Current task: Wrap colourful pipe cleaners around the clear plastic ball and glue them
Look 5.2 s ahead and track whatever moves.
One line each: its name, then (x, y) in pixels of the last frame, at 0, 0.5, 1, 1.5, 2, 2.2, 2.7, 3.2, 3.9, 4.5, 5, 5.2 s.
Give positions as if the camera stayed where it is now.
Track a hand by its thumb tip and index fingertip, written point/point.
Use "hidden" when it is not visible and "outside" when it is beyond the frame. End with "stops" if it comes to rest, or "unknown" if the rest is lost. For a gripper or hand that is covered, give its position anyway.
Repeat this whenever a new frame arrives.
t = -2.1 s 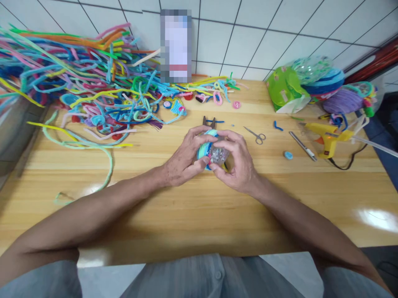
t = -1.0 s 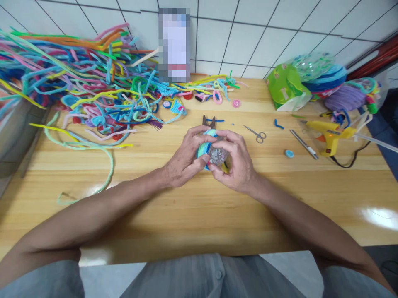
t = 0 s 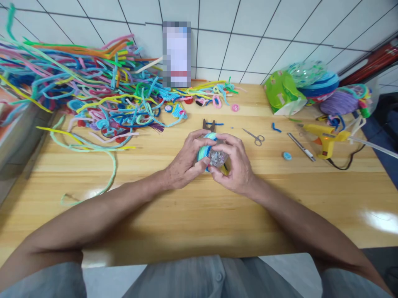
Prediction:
left hand: (209, 161)/(217, 144) (210, 158)/(216, 140) (210, 158)/(217, 140) (211, 159)/(217, 141) (211, 158)/(217, 140) (210, 157)/(217, 138) (208, 156)/(217, 133) (208, 156)/(216, 135) (209, 161)/(211, 127) (191, 133)/(199, 128) (256, 242)/(254, 214) (251, 226)/(236, 228)
right hand: (210, 166)/(211, 148) (211, 163)/(212, 145) (210, 163)/(211, 144) (210, 163)/(212, 144) (211, 162)/(212, 144) (211, 162)/(212, 143) (211, 162)/(214, 136) (210, 163)/(215, 134) (225, 154)/(228, 127) (270, 119)/(268, 139) unknown

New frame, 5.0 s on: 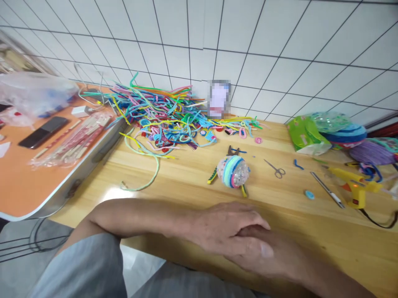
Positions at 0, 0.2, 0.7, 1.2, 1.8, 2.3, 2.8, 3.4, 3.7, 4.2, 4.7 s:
yellow pipe cleaner: hidden hidden hidden hidden (232, 98) (296, 170) (295, 176) (293, 184) (334, 238) (280, 220) (292, 223)
left hand: (270, 253)/(269, 235) (267, 245)/(251, 247) (199, 150)/(197, 157) (165, 109)/(164, 113) (195, 100)/(190, 107) (249, 189)/(232, 201) (258, 225)/(237, 235) (265, 251)/(236, 250) (276, 249)/(233, 234) (273, 161)/(243, 174) (282, 159)/(243, 172)

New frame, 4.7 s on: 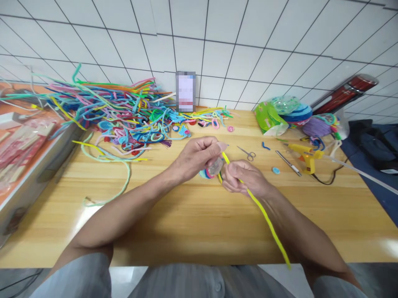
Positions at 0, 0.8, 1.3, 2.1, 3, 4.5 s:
yellow pipe cleaner: (255, 199) (243, 199) (216, 171) (193, 166) (227, 200) (288, 128)
left hand: (239, 143)/(212, 161) (219, 127)/(204, 146) (207, 114)/(198, 135) (199, 106)/(196, 129) (248, 172)/(236, 175) (231, 174)/(234, 165)
right hand: (228, 166)/(235, 186) (225, 165)/(215, 178) (211, 176)/(202, 181) (208, 192)/(212, 197) (238, 154)/(242, 161) unknown

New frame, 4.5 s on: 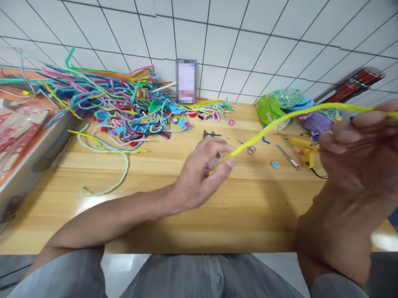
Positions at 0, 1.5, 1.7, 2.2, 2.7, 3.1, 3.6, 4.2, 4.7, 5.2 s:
yellow pipe cleaner: (294, 115) (239, 111) (228, 126) (236, 123) (239, 119) (249, 123) (241, 127) (243, 126) (239, 124) (244, 124)
left hand: (232, 164)/(235, 155) (211, 167)/(213, 144) (212, 166)/(213, 143) (208, 161)/(215, 143) (208, 160)/(214, 146) (208, 161)/(214, 146) (207, 162)/(215, 146) (208, 163)/(214, 147) (209, 166)/(213, 145) (210, 170)/(212, 147)

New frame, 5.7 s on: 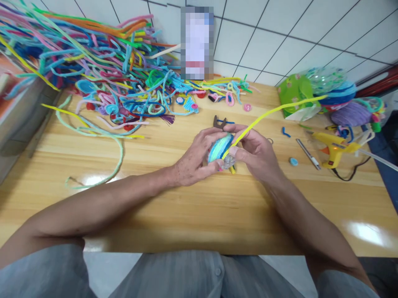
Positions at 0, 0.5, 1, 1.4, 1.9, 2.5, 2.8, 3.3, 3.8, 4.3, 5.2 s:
yellow pipe cleaner: (272, 111) (283, 125) (284, 137) (286, 138) (288, 139) (292, 141) (288, 142) (287, 138) (289, 141) (295, 143) (298, 142)
left hand: (224, 166)/(231, 136) (223, 166)/(230, 137) (223, 169)/(232, 139) (224, 168)/(231, 139) (223, 168)/(230, 140) (223, 170)/(230, 141) (222, 168)/(230, 140) (223, 169)/(230, 139) (224, 171)/(229, 141) (222, 170)/(228, 141) (223, 172)/(227, 144)
right hand: (224, 151)/(230, 142) (223, 151)/(231, 148) (222, 152)/(230, 150) (222, 153)/(229, 150) (222, 153)/(228, 151) (221, 154)/(227, 152) (221, 154)/(227, 151) (221, 152)/(227, 150) (220, 153)/(227, 150) (224, 150)/(232, 149) (221, 155)/(230, 151)

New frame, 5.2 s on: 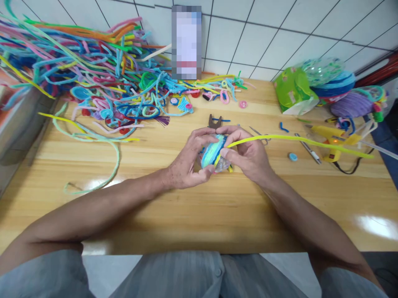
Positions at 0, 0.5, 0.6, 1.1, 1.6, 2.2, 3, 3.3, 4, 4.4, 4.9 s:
yellow pipe cleaner: (291, 137) (286, 130) (287, 127) (293, 126) (279, 123) (282, 120) (281, 118) (279, 125) (269, 128) (261, 127) (267, 126)
left hand: (218, 171)/(221, 143) (218, 169)/(216, 144) (218, 170)/(216, 145) (219, 170)/(221, 140) (218, 173)/(221, 140) (218, 165)/(218, 137) (219, 168)/(221, 141) (218, 169)/(221, 141) (219, 163)/(218, 142) (217, 164)/(218, 141) (215, 161)/(217, 142)
right hand: (215, 153)/(224, 149) (217, 152)/(224, 148) (216, 153)/(224, 149) (215, 152)/(225, 148) (217, 152)/(225, 146) (218, 152)/(224, 146) (217, 153)/(226, 149) (215, 153)/(224, 149) (217, 151)/(224, 148) (221, 148)/(224, 143) (217, 155)/(219, 141)

